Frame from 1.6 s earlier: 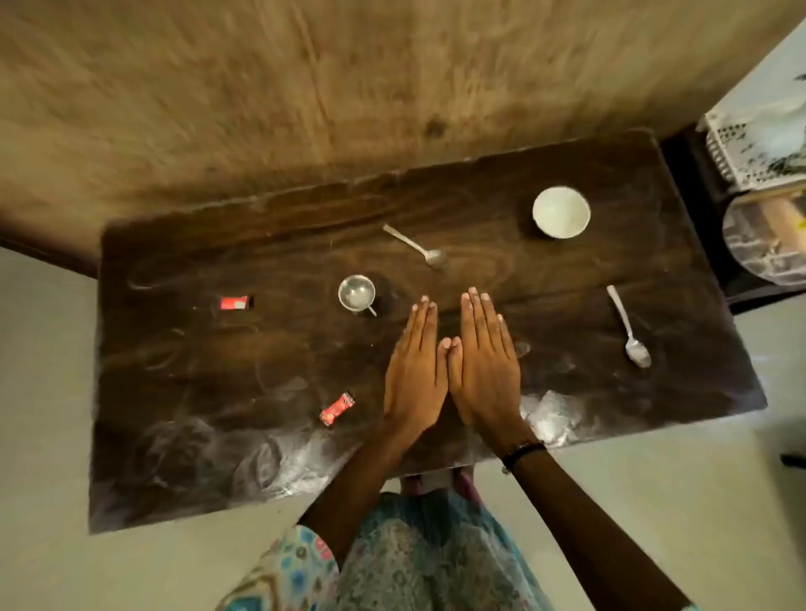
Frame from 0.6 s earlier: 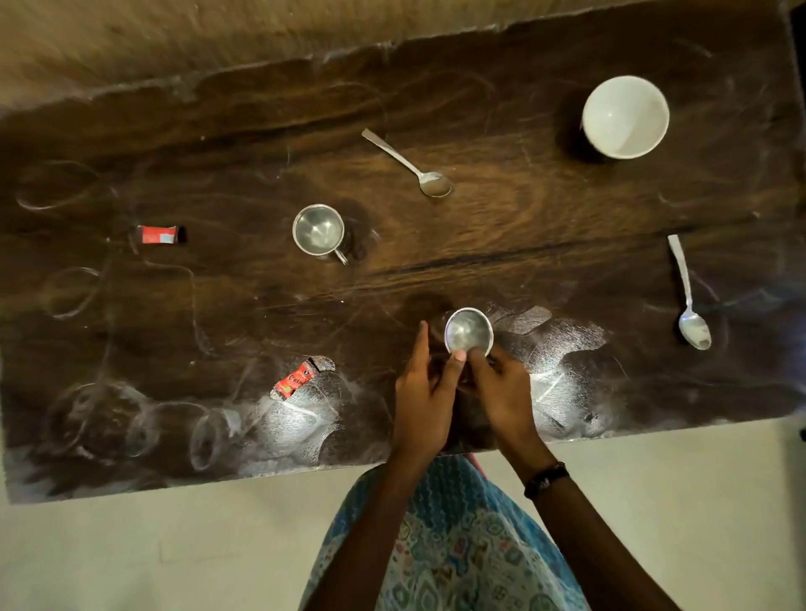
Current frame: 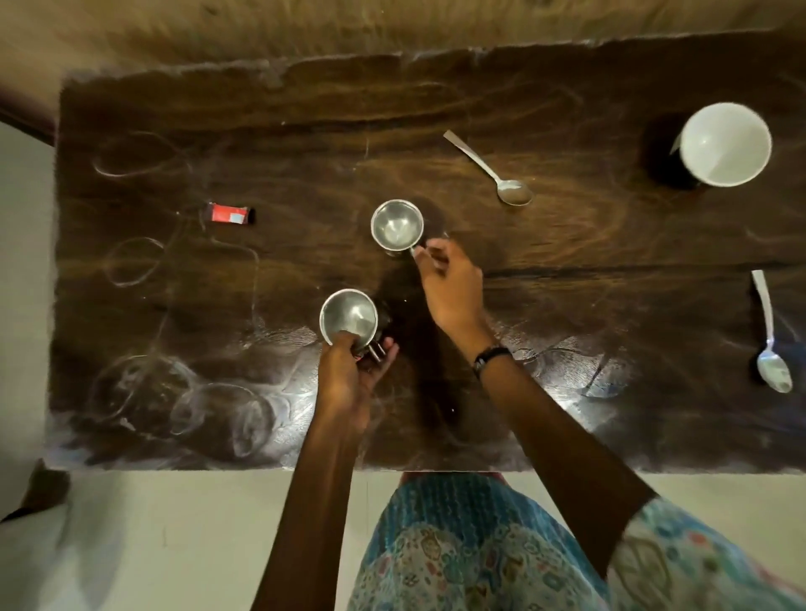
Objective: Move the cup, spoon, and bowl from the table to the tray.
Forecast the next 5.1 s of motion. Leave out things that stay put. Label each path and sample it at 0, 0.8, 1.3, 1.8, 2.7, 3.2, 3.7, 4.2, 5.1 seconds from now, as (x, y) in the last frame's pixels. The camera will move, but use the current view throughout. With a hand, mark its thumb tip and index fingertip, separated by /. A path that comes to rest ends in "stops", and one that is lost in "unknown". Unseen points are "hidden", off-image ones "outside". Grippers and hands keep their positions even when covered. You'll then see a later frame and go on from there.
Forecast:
small steel cup: (349, 320) (376, 308) (624, 287) outside outside stops
small steel cup: (398, 227) (452, 271) (732, 271) outside outside stops
steel spoon: (769, 336) (769, 336) (769, 336) (769, 336) (769, 336) (769, 336) (769, 336) (745, 343) (488, 314)
left hand: (361, 335)/(368, 326) (380, 323)/(385, 316) (631, 305)/(618, 289) outside outside outside (758, 368)/(778, 354) (768, 373)/(771, 358) (494, 316)/(496, 326)
right hand: (416, 250)/(424, 248) (458, 286)/(447, 303) (731, 292)/(719, 307) outside outside outside outside (791, 376)/(788, 368) (529, 207)/(525, 231)

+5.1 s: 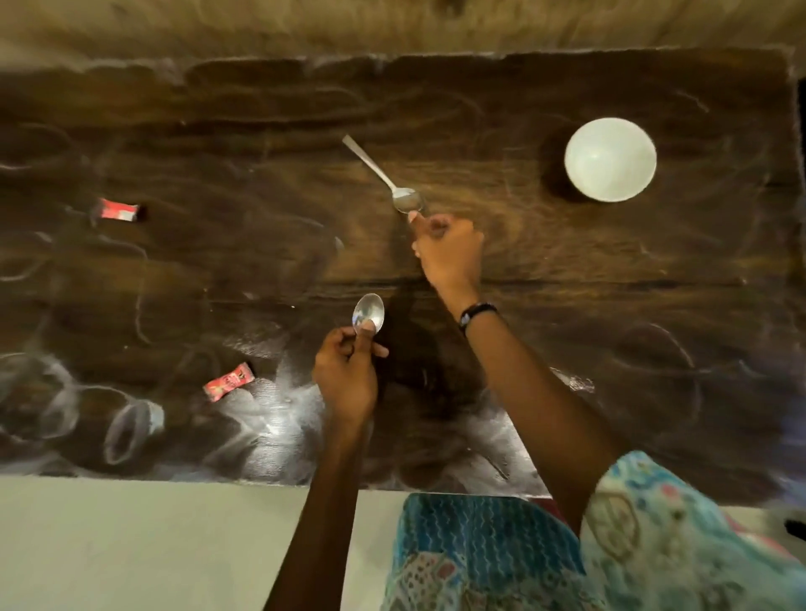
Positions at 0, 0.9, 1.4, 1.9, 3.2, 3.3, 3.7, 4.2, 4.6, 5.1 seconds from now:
steel spoon: (366, 320) (381, 318) (418, 322) (472, 316) outside outside outside stops
steel spoon: (385, 179) (434, 335) (426, 309) (479, 306) outside outside outside outside stops
white bowl: (609, 160) (609, 160) (609, 160) (609, 160) (609, 160) (609, 160) (609, 160) (609, 160) (609, 160) (631, 176)
left hand: (367, 321)/(370, 332) (365, 308)/(391, 311) (411, 319)/(430, 315) (472, 317)/(492, 306) outside outside outside (791, 280)/(803, 254) (621, 204)/(597, 164) (606, 200)/(578, 166)
right hand: (410, 211)/(412, 236) (461, 277)/(453, 278) (433, 284)/(429, 281) (489, 288)/(493, 271) outside outside outside outside (689, 189)/(683, 176) (660, 202)/(653, 182)

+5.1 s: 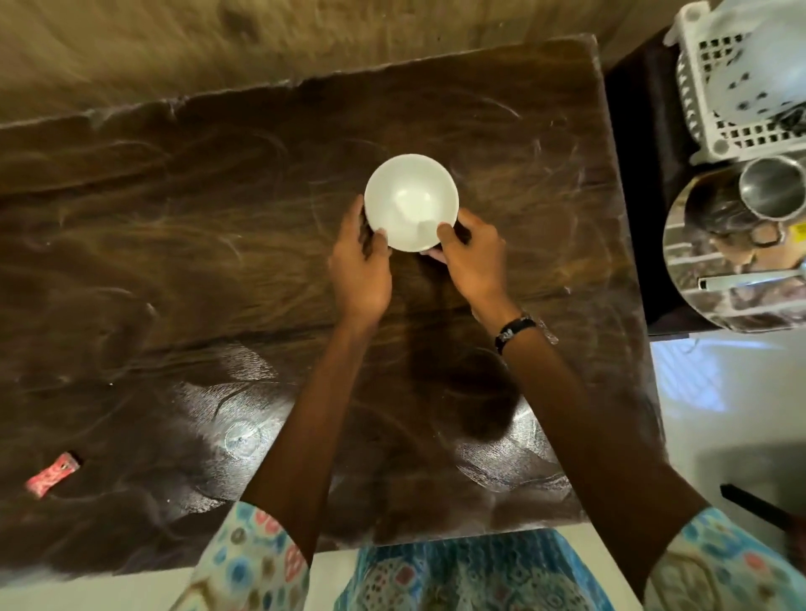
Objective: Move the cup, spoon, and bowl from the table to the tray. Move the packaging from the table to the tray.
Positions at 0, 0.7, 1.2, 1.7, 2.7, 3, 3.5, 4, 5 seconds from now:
white bowl: (411, 203) outside outside outside stops
small red wrapper: (53, 475) (53, 475) (53, 475) (53, 475) (53, 475) (54, 468) (16, 463) outside (137, 392)
small red wrapper: outside outside outside outside outside outside outside outside (165, 397)
left hand: (384, 233)/(359, 199) outside outside outside (66, 465)/(68, 449) (38, 473)/(35, 458) (1, 462)/(2, 461) outside (130, 401)/(122, 391)
right hand: (442, 227)/(441, 204) outside outside outside (109, 390)/(82, 398) (9, 400)/outside outside outside (149, 403)/(154, 382)

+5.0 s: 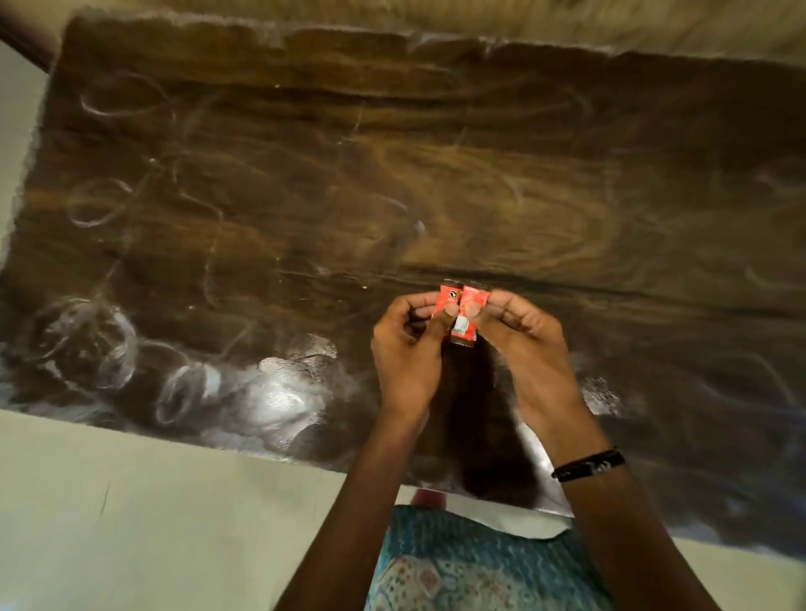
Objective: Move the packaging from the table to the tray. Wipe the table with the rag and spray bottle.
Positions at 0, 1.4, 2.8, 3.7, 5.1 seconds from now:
small red wrapper: (447, 302) outside outside stops
small red wrapper: (470, 315) outside outside stops
left hand: (450, 307)/(444, 296) outside outside outside outside
right hand: (467, 315)/(466, 297) outside outside outside outside

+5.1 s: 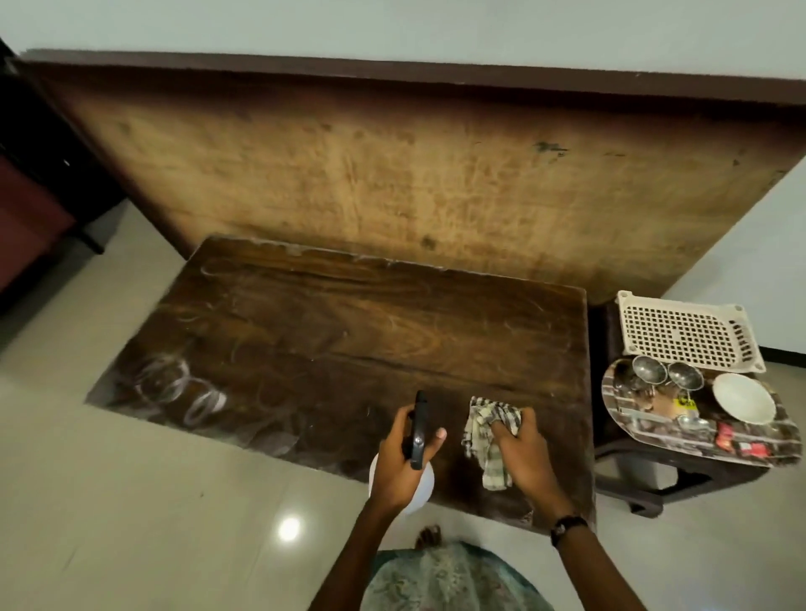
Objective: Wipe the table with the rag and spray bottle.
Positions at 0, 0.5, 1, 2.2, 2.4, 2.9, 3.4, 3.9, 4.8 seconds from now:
white spray bottle with black nozzle: (407, 464) (322, 549) (177, 525) (70, 446) (61, 448) (88, 456) (99, 455) (90, 456) (64, 441)
checkered rag: (491, 437) (405, 505) (252, 459) (127, 382) (117, 381) (122, 417) (129, 411) (127, 391) (122, 383)
left hand: (441, 433)/(429, 419) (345, 517)/(333, 502) (172, 485)/(168, 471) (61, 406)/(69, 397) (53, 412)/(58, 405) (89, 422)/(83, 427) (102, 425)/(92, 431) (97, 421)/(93, 419) (69, 400)/(71, 401)
right hand: (493, 422)/(502, 418) (411, 487)/(400, 480) (264, 444)/(259, 433) (130, 371)/(138, 374) (115, 369)/(137, 373) (121, 404)/(137, 408) (133, 402)/(139, 400) (120, 399)/(142, 381) (102, 398)/(116, 381)

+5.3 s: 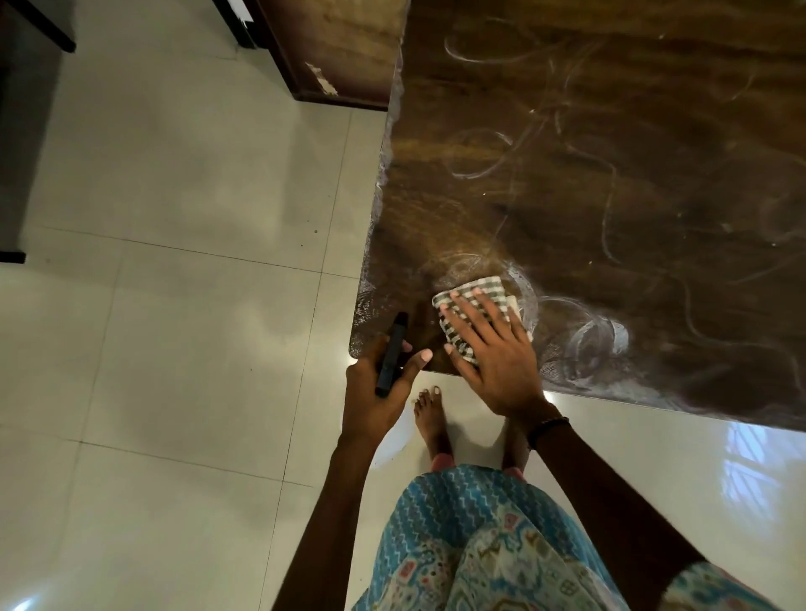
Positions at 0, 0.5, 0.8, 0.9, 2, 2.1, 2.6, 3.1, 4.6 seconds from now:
white spray bottle with black nozzle: (392, 396) (400, 386) (394, 381) (393, 381) (381, 354) (382, 348) (406, 338) (400, 331) (417, 269)
checkered rag: (479, 317) (479, 315) (480, 316) (480, 316) (404, 270) (433, 296) (485, 254) (485, 253) (495, 232)
left hand: (424, 351)/(409, 349) (436, 339)/(425, 344) (426, 328)/(415, 333) (422, 327)/(410, 331) (416, 295)/(400, 298) (417, 289)/(404, 291) (437, 277)/(428, 290) (425, 262)/(417, 279) (460, 215)/(450, 230)
right hand: (451, 345)/(449, 306) (450, 343)/(450, 304) (451, 343)/(451, 304) (451, 343)/(451, 304) (390, 313)/(380, 285) (412, 334)/(401, 303) (456, 281)/(457, 244) (457, 279)/(458, 241) (467, 255)/(467, 224)

